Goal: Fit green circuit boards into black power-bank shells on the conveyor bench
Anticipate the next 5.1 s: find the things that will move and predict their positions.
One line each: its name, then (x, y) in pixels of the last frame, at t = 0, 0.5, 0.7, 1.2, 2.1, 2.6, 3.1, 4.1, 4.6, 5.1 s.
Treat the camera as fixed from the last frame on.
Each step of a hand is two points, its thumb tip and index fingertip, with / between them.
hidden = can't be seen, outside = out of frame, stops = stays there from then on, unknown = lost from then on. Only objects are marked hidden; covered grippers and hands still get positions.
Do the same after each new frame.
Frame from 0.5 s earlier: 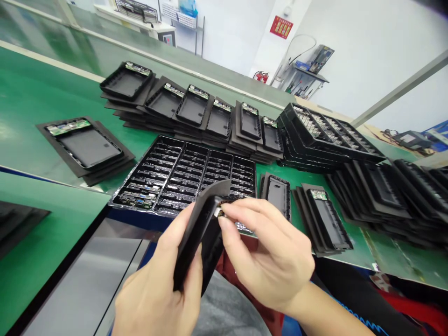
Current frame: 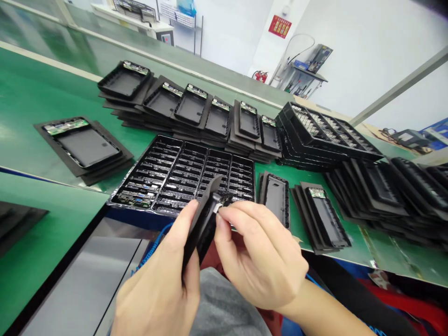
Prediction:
black power-bank shell with foam sheet: (202, 228) (205, 223) (206, 220) (207, 221) (207, 248) (210, 249) (213, 254) (215, 242) (219, 230) (224, 226)
small green circuit board: (219, 206) (219, 208) (220, 209) (221, 214) (225, 213) (227, 217) (232, 219) (234, 218) (234, 217) (237, 219)
right hand: (224, 222)/(216, 216) (225, 223)/(216, 221) (226, 222)/(215, 224) (227, 223)/(217, 236) (232, 219)/(228, 218) (235, 220)/(229, 227) (240, 225)/(234, 232) (247, 228)/(234, 239) (244, 226)/(234, 240) (247, 231)/(237, 245)

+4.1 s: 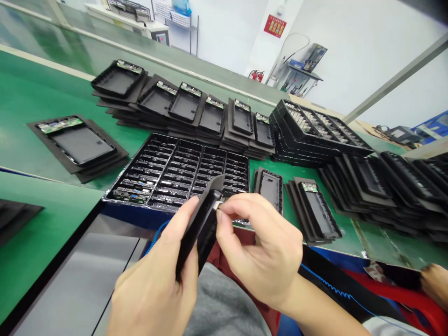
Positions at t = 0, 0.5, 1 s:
black power-bank shell with foam sheet: (202, 227) (205, 216) (210, 212)
left hand: (190, 239)/(190, 201) (189, 240)/(195, 203) (187, 240)/(201, 202)

